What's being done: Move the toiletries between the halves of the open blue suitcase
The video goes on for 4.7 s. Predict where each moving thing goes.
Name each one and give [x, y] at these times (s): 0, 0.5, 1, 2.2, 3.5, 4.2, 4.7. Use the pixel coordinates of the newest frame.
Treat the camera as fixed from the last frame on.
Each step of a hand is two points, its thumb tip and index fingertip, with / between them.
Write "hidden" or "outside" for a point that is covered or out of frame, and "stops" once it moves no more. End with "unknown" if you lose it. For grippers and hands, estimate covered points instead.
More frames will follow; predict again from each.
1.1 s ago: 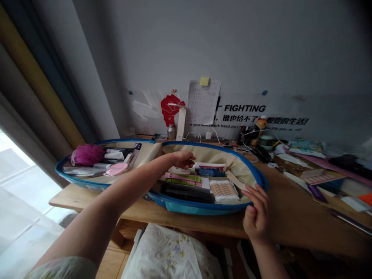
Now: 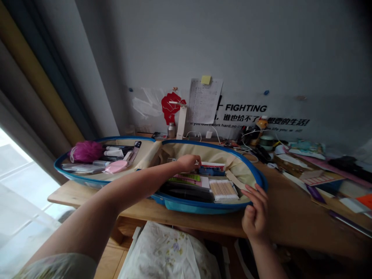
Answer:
left hand: [198, 168]/[199, 166] [202, 161]/[197, 163] [200, 158]/[200, 160] [197, 170]/[198, 169] [104, 154]/[107, 153] [106, 157]/[111, 151] [112, 158]/[116, 152]

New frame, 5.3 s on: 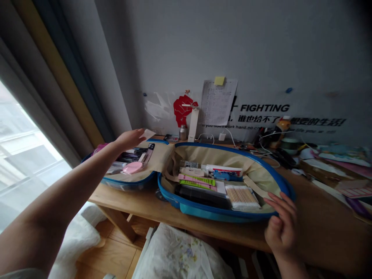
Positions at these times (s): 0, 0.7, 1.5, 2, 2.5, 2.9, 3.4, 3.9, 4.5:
small white tube: [148, 134] [194, 166] [195, 169] [190, 167] stops
small beige box: [142, 158] [142, 158] [142, 158] [142, 158] [144, 155] [144, 155] [191, 151] [196, 160] [196, 161]
left hand: [145, 139]/[142, 136] [188, 167]/[190, 165] [189, 167]/[191, 166] [185, 156]/[186, 154] [144, 158]/[141, 156] [144, 159]/[141, 156] [187, 154]/[187, 148] [195, 161]/[194, 155] [196, 161]/[195, 156]

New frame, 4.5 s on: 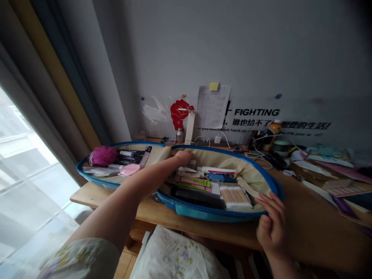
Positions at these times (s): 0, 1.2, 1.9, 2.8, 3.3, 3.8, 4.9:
small white bottle: [126, 153] hidden [190, 165] stops
small pale cosmetic bottle: [116, 167] [116, 167] [116, 167] [116, 167] [117, 166] hidden [185, 160]

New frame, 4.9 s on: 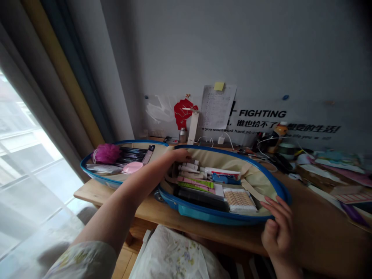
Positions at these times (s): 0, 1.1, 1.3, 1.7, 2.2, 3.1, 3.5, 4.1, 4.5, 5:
magenta bath pouf: [106, 153] [106, 153] [106, 153] [106, 153] [106, 153] [106, 153] [146, 155] [201, 156] [232, 157] [244, 176]
pink oval sponge pack: [133, 167] [133, 167] [135, 163] [174, 159] [197, 195] [194, 194] stops
left hand: [188, 161]/[191, 161] [123, 175]/[135, 160] [129, 167]/[135, 161] [158, 161]/[168, 154] [192, 192]/[193, 190] [140, 143]/[138, 138] unknown

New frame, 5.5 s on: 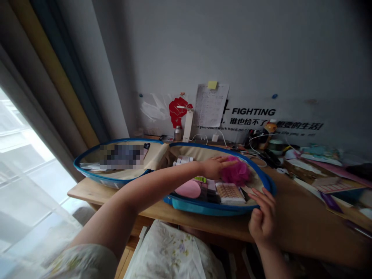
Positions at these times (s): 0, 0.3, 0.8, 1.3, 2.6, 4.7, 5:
dark toothbrush multipack: [126, 155] [126, 155] [126, 155] [126, 155] [126, 155] hidden [137, 140]
white wipes packet: [98, 167] [98, 167] [109, 167] [106, 160] [206, 170] stops
left hand: [223, 175]/[234, 161] [189, 166]/[201, 157] [111, 173]/[115, 163] [116, 156]/[111, 159] [198, 185]/[212, 177] unknown

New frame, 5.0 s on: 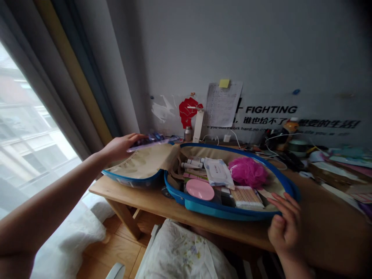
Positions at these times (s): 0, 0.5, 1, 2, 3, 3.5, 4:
open blue suitcase: [183, 178] [183, 178] [183, 178] [183, 178] [183, 177] [205, 180] [233, 186]
dark toothbrush multipack: [150, 142] [199, 172] [199, 175] [200, 176] [205, 176] [205, 176] [260, 186]
left hand: [137, 148]/[145, 138] [185, 167]/[198, 170] [181, 174]/[196, 174] [193, 171]/[196, 159] [138, 184]/[143, 178] [166, 191]/[170, 188] [195, 201]/[203, 197]
right hand: [276, 217]/[266, 199] [275, 216]/[265, 199] [276, 217]/[265, 199] [275, 216]/[265, 199] [275, 219]/[279, 213] [325, 210]/[321, 212] [271, 190]/[275, 187]

